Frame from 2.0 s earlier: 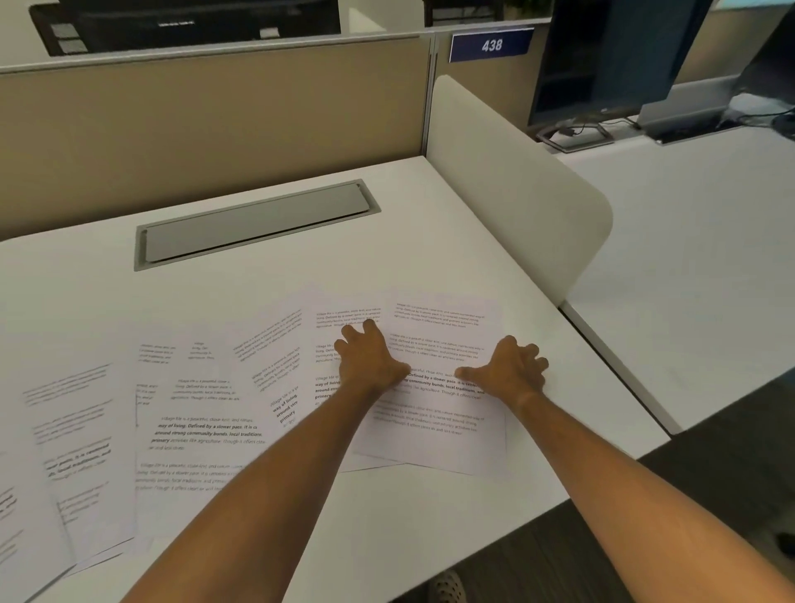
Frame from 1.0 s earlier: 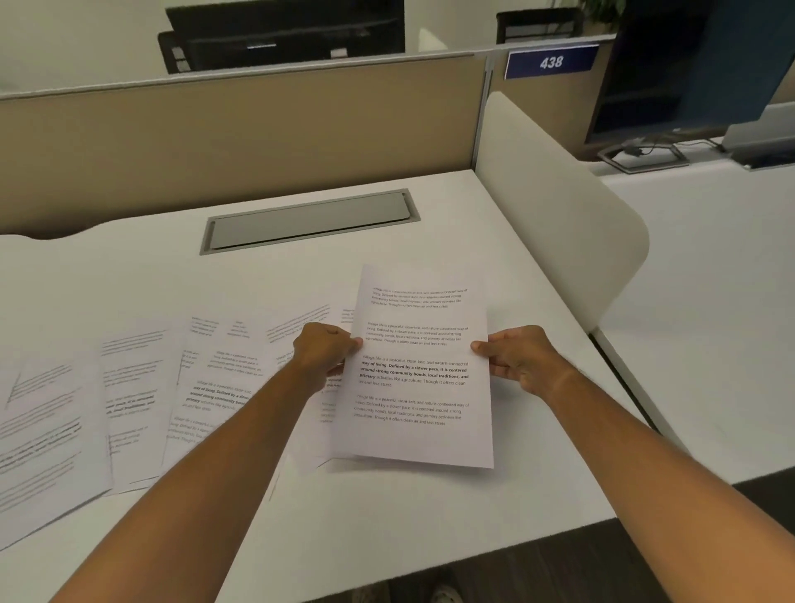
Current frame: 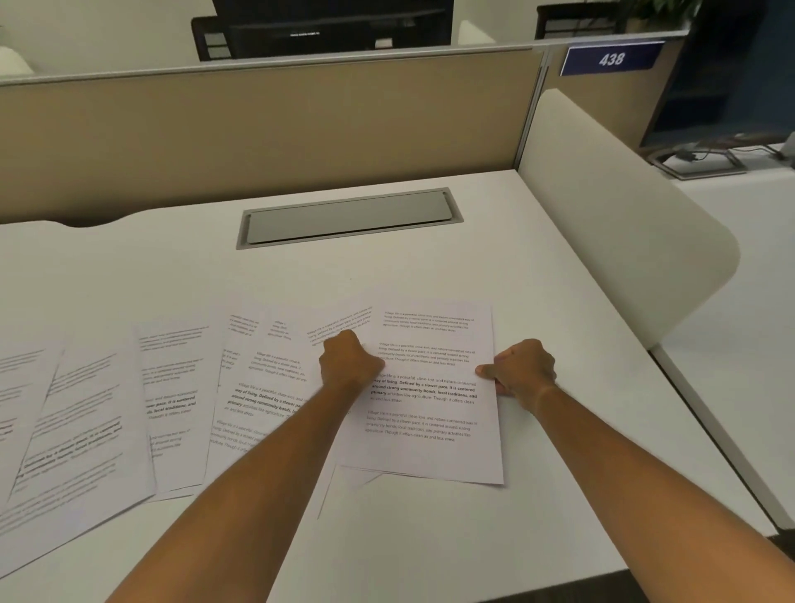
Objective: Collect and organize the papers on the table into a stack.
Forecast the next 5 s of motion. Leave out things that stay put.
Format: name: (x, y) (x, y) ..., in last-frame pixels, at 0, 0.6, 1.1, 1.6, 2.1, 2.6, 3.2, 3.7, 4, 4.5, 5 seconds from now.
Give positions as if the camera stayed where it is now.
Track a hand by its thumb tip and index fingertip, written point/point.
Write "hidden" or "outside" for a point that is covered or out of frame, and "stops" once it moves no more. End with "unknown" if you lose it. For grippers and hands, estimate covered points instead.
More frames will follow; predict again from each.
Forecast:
stack of printed papers: (425, 389) (426, 385) (429, 385) (428, 380) (424, 382) (398, 377) (384, 385) (383, 384) (381, 383) (387, 383) (383, 366)
left hand: (379, 364)/(363, 358) (386, 361)/(360, 348) (395, 365)/(365, 350) (376, 355)/(365, 354) (368, 352)/(358, 352) (328, 373)/(318, 373) (318, 378)/(306, 375) (324, 376)/(308, 375) (312, 372)/(315, 371) (318, 372)/(311, 368) (316, 360)/(308, 357)
right hand: (473, 374)/(495, 369) (465, 372)/(491, 363) (473, 373)/(494, 363) (485, 371)/(506, 364) (485, 350)/(490, 346) (441, 327)/(449, 319) (417, 336)/(424, 331) (413, 349)/(430, 326) (417, 351)/(429, 340) (424, 340)/(427, 335) (436, 334)/(433, 331)

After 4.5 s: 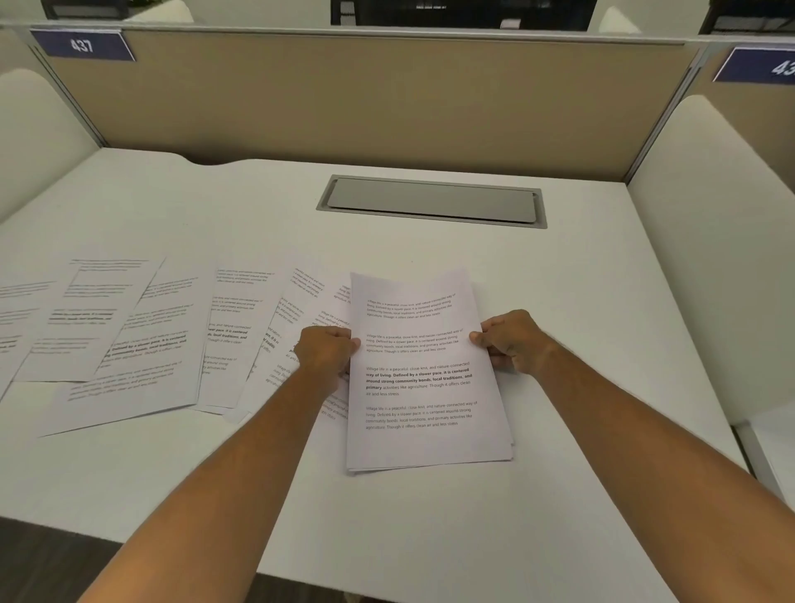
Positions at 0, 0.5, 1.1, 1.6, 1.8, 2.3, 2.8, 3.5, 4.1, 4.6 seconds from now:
stack of printed papers: (420, 372) (420, 354) (418, 367) (418, 374) (417, 375) (413, 372) (413, 370) (420, 343) (436, 349) (432, 364)
printed paper sheet: (333, 408) (333, 408) (333, 408) (333, 408) (333, 408) (333, 408) (333, 408) (333, 408) (308, 363) (308, 361)
left hand: (357, 342)/(352, 336) (358, 330)/(351, 325) (354, 336)/(354, 333) (354, 348)/(348, 348) (355, 348)/(349, 348) (351, 347)/(345, 346) (352, 343)/(346, 339) (336, 325)/(338, 323) (330, 340)/(298, 314) (307, 331)/(298, 324)
right hand: (469, 340)/(473, 336) (482, 337)/(480, 334) (479, 347)/(477, 345) (465, 349)/(477, 340) (462, 348)/(477, 339) (465, 346)/(472, 341) (471, 349)/(474, 342) (480, 333)/(476, 329) (492, 347)/(491, 342) (492, 365)/(490, 360)

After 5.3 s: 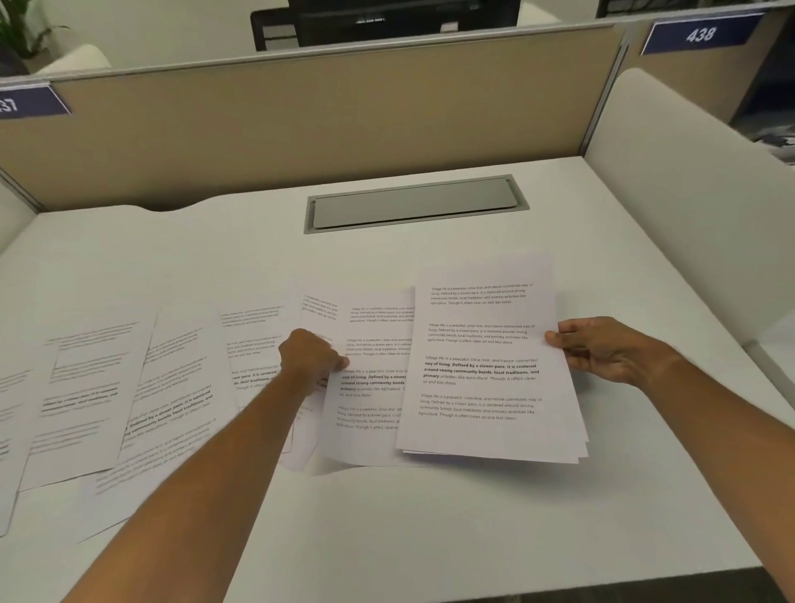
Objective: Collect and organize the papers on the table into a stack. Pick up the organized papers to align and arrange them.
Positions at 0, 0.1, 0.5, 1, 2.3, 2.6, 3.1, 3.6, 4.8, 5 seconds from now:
stack of printed papers: (486, 358) (485, 358) (486, 356) (464, 356) (360, 368) (358, 370) (354, 358) (395, 262) (457, 252) (458, 248)
printed paper sheet: (373, 379) (373, 379) (370, 371) (325, 379) hidden hidden hidden hidden hidden hidden
left hand: (349, 363)/(332, 358) (347, 361)/(329, 358) (340, 353)/(335, 352) (294, 350)/(288, 352) (287, 355)/(290, 353) (302, 351)/(288, 356) (299, 346)/(288, 347) (326, 262)/(330, 268) (389, 221)/(393, 213) (392, 220)/(396, 211)
right hand: (546, 339)/(542, 336) (544, 339)/(540, 336) (545, 333)/(538, 329) (518, 329)/(510, 327) (413, 350)/(415, 347) (411, 347)/(413, 343) (400, 328)/(403, 335) (459, 256)/(454, 247) (515, 228)/(516, 212) (515, 224)/(516, 208)

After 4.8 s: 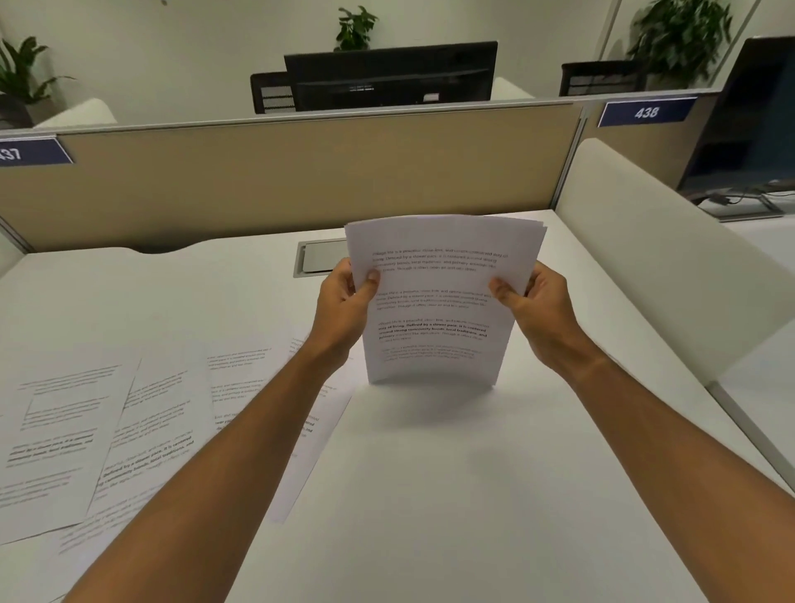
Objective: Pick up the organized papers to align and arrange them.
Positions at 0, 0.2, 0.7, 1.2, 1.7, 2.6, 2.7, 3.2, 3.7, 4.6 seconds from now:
stack of printed papers: (439, 301) (440, 297) (436, 299) (444, 290) (445, 296) (454, 422) (452, 420) (439, 412) (363, 403) (179, 437)
left hand: (376, 272)/(379, 264) (378, 271)/(382, 262) (372, 279)/(371, 275) (372, 274)/(372, 275) (376, 289)/(373, 295) (388, 394)/(379, 395) (387, 393)/(377, 396) (354, 383)/(348, 392) (256, 385)/(255, 391) outside
right hand: (490, 280)/(492, 265) (491, 276)/(491, 261) (502, 284)/(501, 276) (506, 282)/(506, 274) (505, 296)/(503, 293) (498, 385)/(499, 387) (497, 386)/(496, 389) (483, 384)/(477, 384) (400, 372)/(398, 372) (213, 405)/(217, 402)

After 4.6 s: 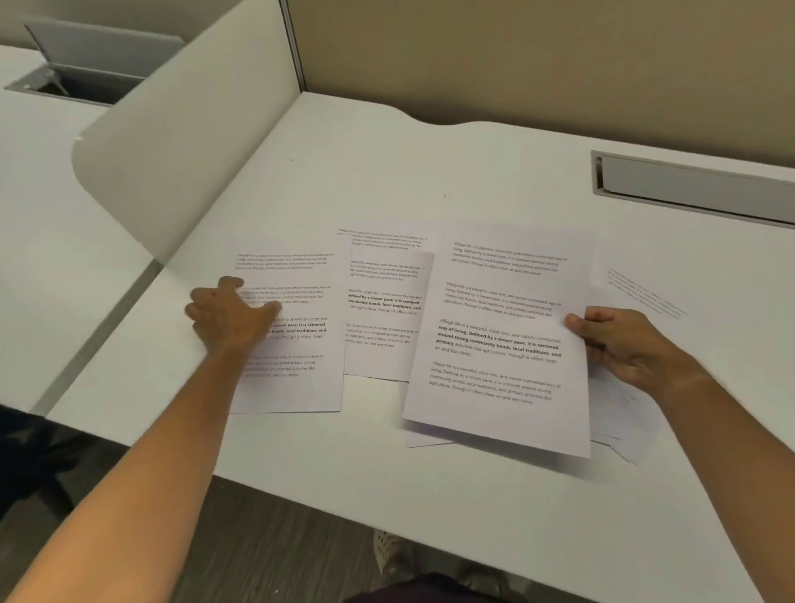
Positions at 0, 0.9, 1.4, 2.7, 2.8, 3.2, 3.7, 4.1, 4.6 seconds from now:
stack of printed papers: (507, 336) (488, 334) (525, 324) (524, 325) (525, 325) (534, 328) (564, 328) (532, 350) (569, 347)
printed paper sheet: (283, 323) (319, 336) (363, 315) (383, 301) (386, 301) (391, 298) (418, 339) (438, 363) (477, 366)
left hand: (278, 306)/(237, 292) (275, 288)/(271, 286) (304, 276)/(311, 272) (355, 284)/(325, 273) (370, 286)/(325, 268) (368, 284)/(345, 276) (378, 322)/(368, 320) (428, 338)/(385, 327) (452, 344)/(401, 330)
right hand: (563, 319)/(559, 316) (546, 317)/(545, 313) (588, 308)/(585, 304) (589, 312)/(587, 307) (592, 312)/(589, 307) (601, 314)/(600, 310) (639, 318)/(644, 315) (597, 331)/(594, 329) (636, 326)/(628, 326)

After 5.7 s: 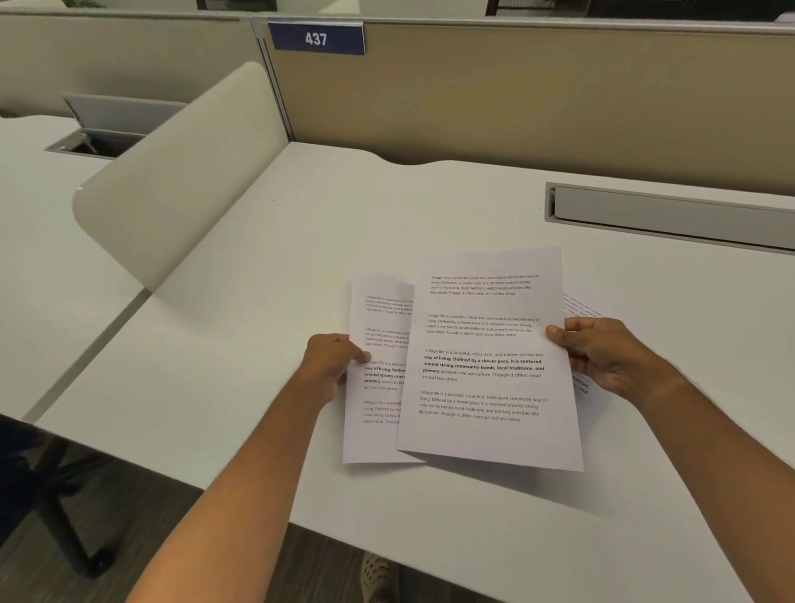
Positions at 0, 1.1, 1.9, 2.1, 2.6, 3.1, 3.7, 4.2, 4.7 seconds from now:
stack of printed papers: (488, 356) (492, 362) (482, 359) (454, 364) (395, 372) (355, 363) (359, 322) (331, 216) (328, 232)
printed paper sheet: (380, 372) (380, 364) (365, 375) (350, 368) hidden hidden hidden hidden hidden
left hand: (366, 367)/(362, 351) (368, 339)/(357, 336) (349, 335)/(346, 342) (345, 339)/(343, 343) (327, 339)/(329, 343) (296, 347)/(292, 345) (297, 303)/(295, 299) (257, 214)/(262, 208) (246, 221)/(244, 212)
right hand: (546, 332)/(544, 330) (552, 340)/(549, 339) (537, 340)/(532, 337) (504, 342)/(501, 341) (445, 346)/(447, 344) (458, 351)/(464, 345) (423, 294)/(423, 287) (400, 209)/(394, 189) (402, 210)/(401, 199)

